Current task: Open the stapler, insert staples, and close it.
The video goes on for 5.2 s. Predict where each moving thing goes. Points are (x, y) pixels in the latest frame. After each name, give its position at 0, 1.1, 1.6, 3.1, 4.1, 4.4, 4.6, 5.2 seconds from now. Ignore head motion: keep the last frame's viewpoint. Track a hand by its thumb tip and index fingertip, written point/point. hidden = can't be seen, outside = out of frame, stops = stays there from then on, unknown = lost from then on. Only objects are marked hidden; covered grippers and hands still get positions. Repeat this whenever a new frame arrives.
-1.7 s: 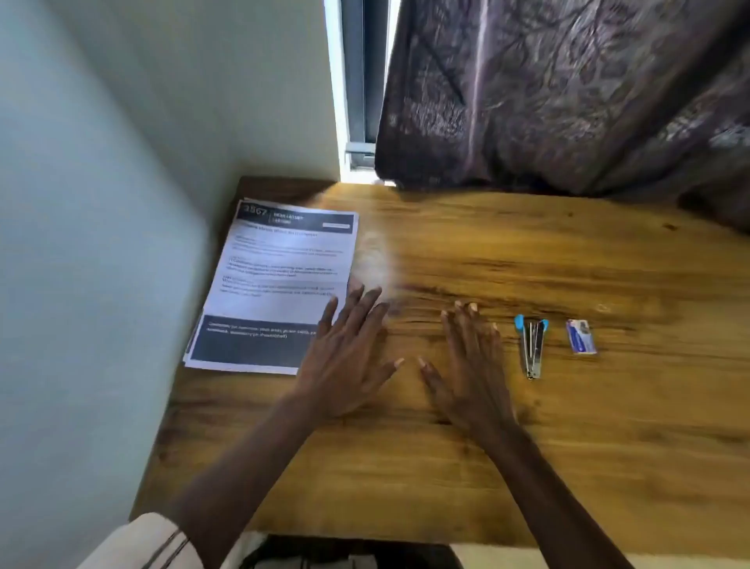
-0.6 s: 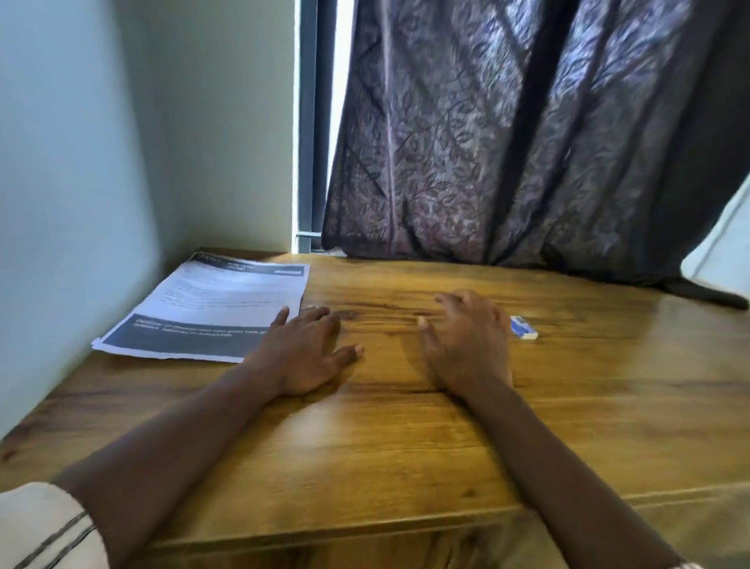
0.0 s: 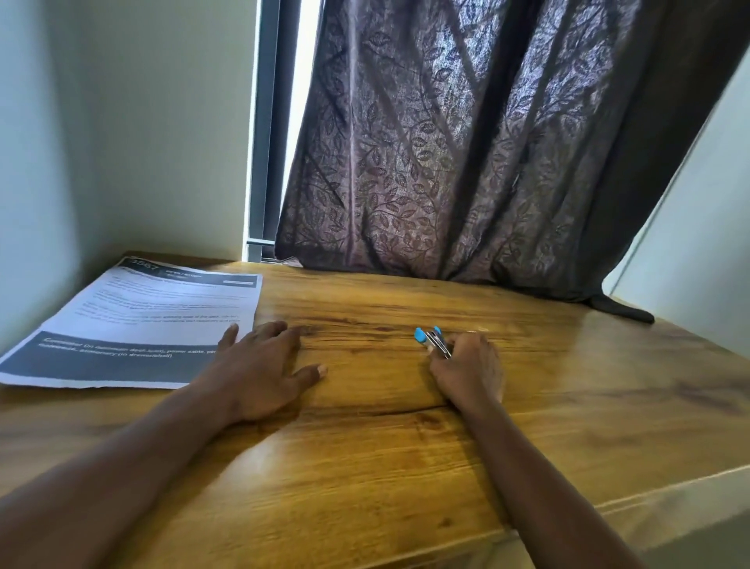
metal stapler with blue tips: (436, 343) (392, 319) (391, 322) (390, 313) (361, 336) (358, 342) (358, 344) (357, 350)
left hand: (323, 362)/(307, 323) (378, 316)/(386, 313) (385, 316)/(384, 320) (332, 293)/(348, 284) (327, 286)/(334, 272) (330, 291)/(334, 280) (331, 293)/(336, 281) (333, 299)/(333, 290)
right hand: (432, 342)/(441, 343) (388, 330)/(386, 311) (391, 333)/(390, 326) (417, 315)/(416, 310) (333, 281)/(318, 311) (334, 283)/(321, 314) (334, 291)/(323, 315) (327, 298)/(329, 313)

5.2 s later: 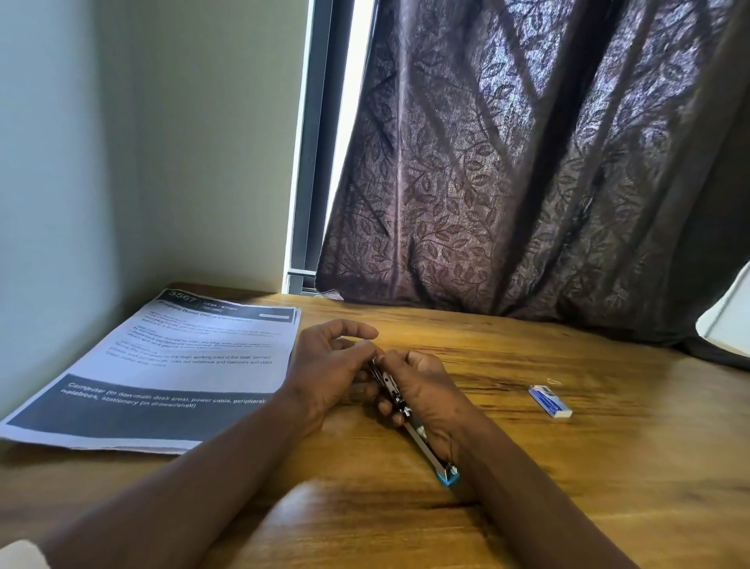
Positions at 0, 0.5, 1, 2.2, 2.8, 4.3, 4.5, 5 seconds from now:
metal stapler with blue tips: (403, 409) (391, 400) (388, 395) (384, 394) (377, 393) (411, 397) (413, 400) (427, 399)
left hand: (376, 347)/(376, 336) (361, 337)/(364, 333) (368, 341)/(366, 327) (381, 363)/(376, 347) (373, 366)/(373, 355) (359, 394)/(360, 370) (361, 382)/(373, 350) (398, 417)/(395, 391)
right hand: (369, 347)/(371, 362) (377, 348)/(368, 353) (379, 370)/(366, 350) (374, 376)/(393, 324) (381, 387)/(387, 327) (402, 379)/(383, 369) (402, 381)/(383, 372) (476, 347)/(465, 342)

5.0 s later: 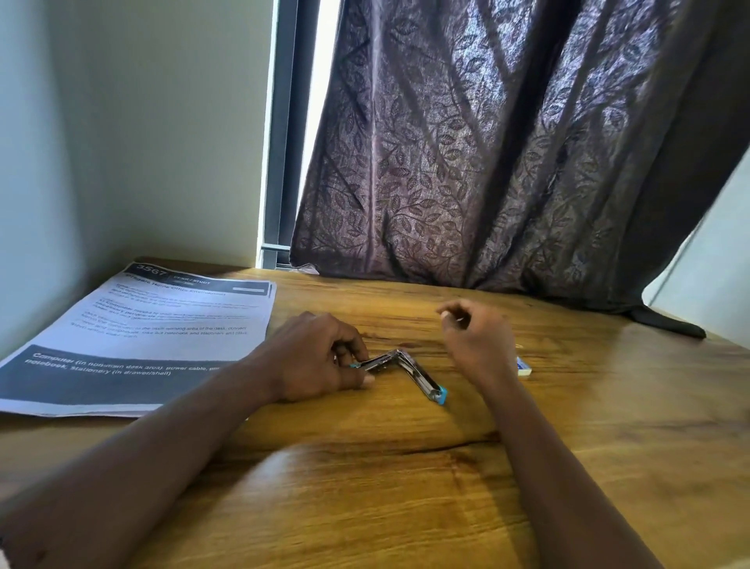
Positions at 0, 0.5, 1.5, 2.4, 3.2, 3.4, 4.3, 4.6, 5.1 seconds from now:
metal stapler with blue tips: (401, 360) (409, 365) (380, 369) stops
blue and white staple box: (523, 367) (495, 351) (370, 295) (372, 308) (389, 315) (385, 320) (383, 331) (385, 332) (392, 330)
left hand: (375, 377)/(371, 354) (392, 367)/(383, 355) (347, 301)/(352, 288) (341, 300)/(349, 287) (355, 319)/(365, 300) (352, 325)/(361, 306) (348, 335)/(347, 330) (349, 327)/(347, 323) (357, 326)/(368, 319)
right hand: (447, 312)/(437, 308) (494, 354)/(500, 334) (384, 313)/(377, 291) (382, 321)/(369, 300) (397, 327)/(377, 306) (392, 330)/(371, 309) (392, 337)/(368, 320) (391, 339)/(368, 322) (400, 337)/(375, 321)

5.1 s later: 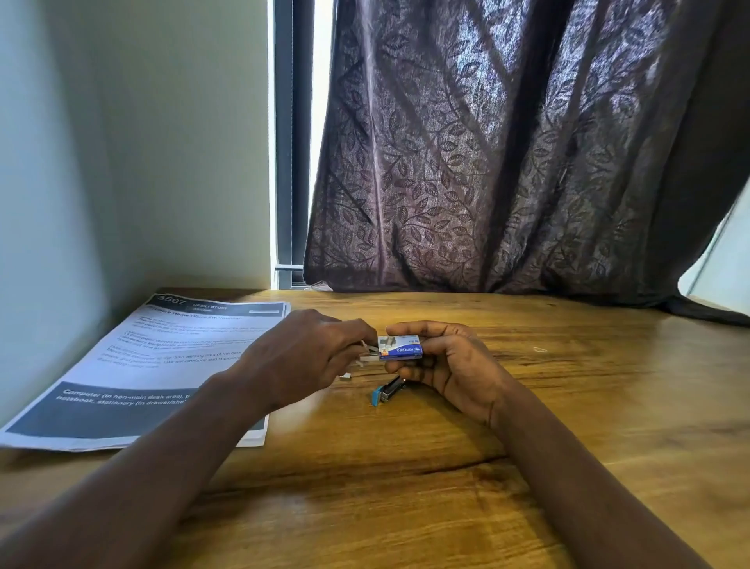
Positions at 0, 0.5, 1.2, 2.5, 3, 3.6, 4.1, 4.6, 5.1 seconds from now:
blue and white staple box: (400, 347) (398, 347) (403, 339) (403, 334) (402, 337) (395, 341) (385, 347) (381, 345) (379, 346)
short silver staple strip: (345, 375) (345, 375) (345, 375) (345, 375) (345, 375) (341, 376) (346, 326) hidden hidden
longer silver staple strip: hidden (371, 346) (331, 327) hidden (339, 406) stops
left hand: (367, 344)/(379, 336) (362, 340)/(374, 334) (351, 334)/(351, 327) (342, 369)/(343, 368) (336, 363)/(346, 366) (340, 373)/(349, 366) (343, 330)/(344, 325) (345, 327)/(353, 317) (350, 332)/(352, 333)
right hand: (413, 351)/(386, 336) (412, 351)/(386, 337) (417, 347)/(392, 330) (416, 345)/(395, 324) (418, 346)/(394, 326) (410, 351)/(385, 331) (395, 354)/(377, 336) (391, 354)/(374, 333) (388, 356)/(373, 333)

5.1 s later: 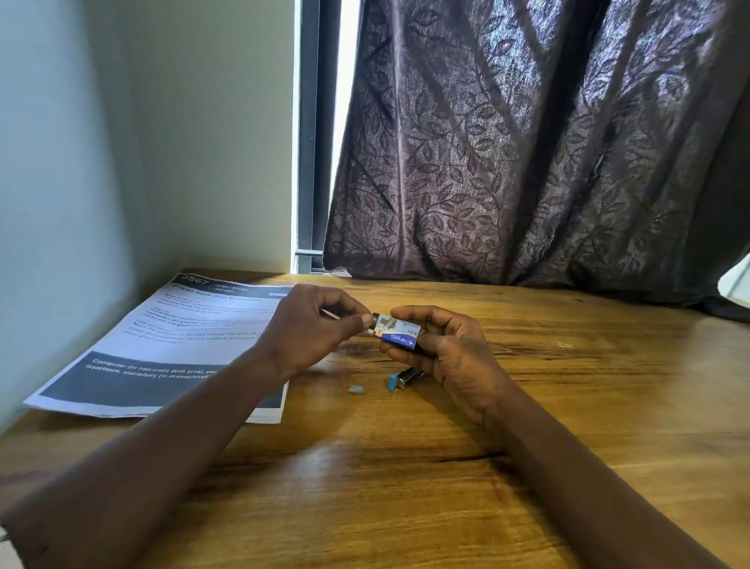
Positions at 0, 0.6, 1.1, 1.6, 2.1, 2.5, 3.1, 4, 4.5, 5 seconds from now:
metal stapler with blue tips: (408, 377) (408, 377) (408, 377) (408, 377) (408, 377) (408, 377) (408, 377) (417, 367) (430, 360) (443, 353)
blue and white staple box: (397, 331) (398, 328) (402, 325) (399, 324) (396, 320) (390, 314) (371, 352) stops
left hand: (368, 316)/(370, 317) (373, 308)/(371, 312) (367, 313)/(373, 303) (374, 320)/(371, 310) (376, 318)/(374, 310) (382, 323)/(380, 293) (369, 356)/(370, 332) (382, 302)/(384, 301) (370, 301)/(371, 299) (370, 387)/(369, 384)
right hand: (406, 341)/(391, 318) (407, 340)/(391, 315) (413, 337)/(396, 310) (413, 338)/(390, 313) (415, 332)/(389, 308) (407, 321)/(392, 300) (433, 363)/(415, 337) (403, 350)/(395, 351) (410, 332)/(397, 345) (430, 325)/(413, 329)

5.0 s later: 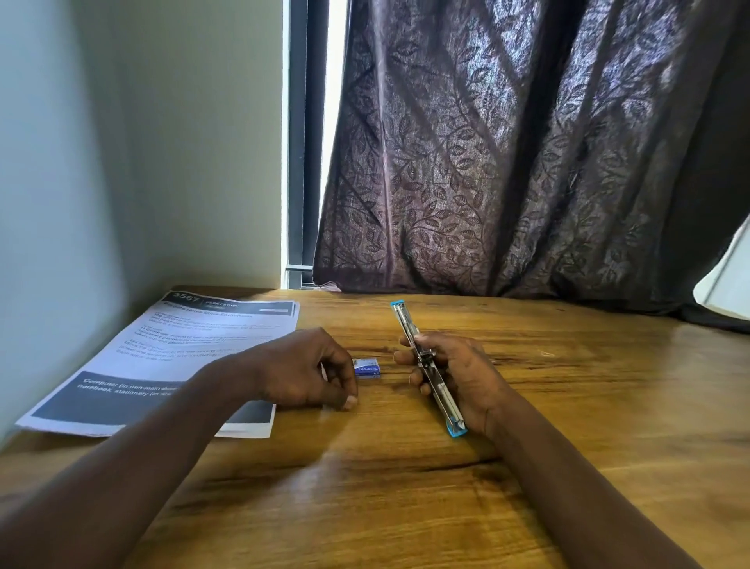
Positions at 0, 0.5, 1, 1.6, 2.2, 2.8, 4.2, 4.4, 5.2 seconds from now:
metal stapler with blue tips: (427, 366) (403, 380) (396, 386) (396, 390) (392, 383) (383, 373) (360, 335) (375, 335) (382, 329)
left hand: (358, 400)/(357, 397) (363, 335)/(373, 326) (364, 344)/(369, 335) (370, 351)/(373, 345) (385, 359)/(354, 318) (353, 332)/(353, 312) (333, 313)/(315, 295) (374, 333)/(363, 305) (379, 350)/(373, 315)
right hand: (415, 338)/(399, 343) (396, 359)/(372, 348) (385, 364)/(364, 341) (385, 366)/(360, 350) (383, 360)/(360, 348) (377, 360)/(356, 331) (401, 346)/(407, 315) (391, 341)/(401, 319) (394, 341)/(391, 309)

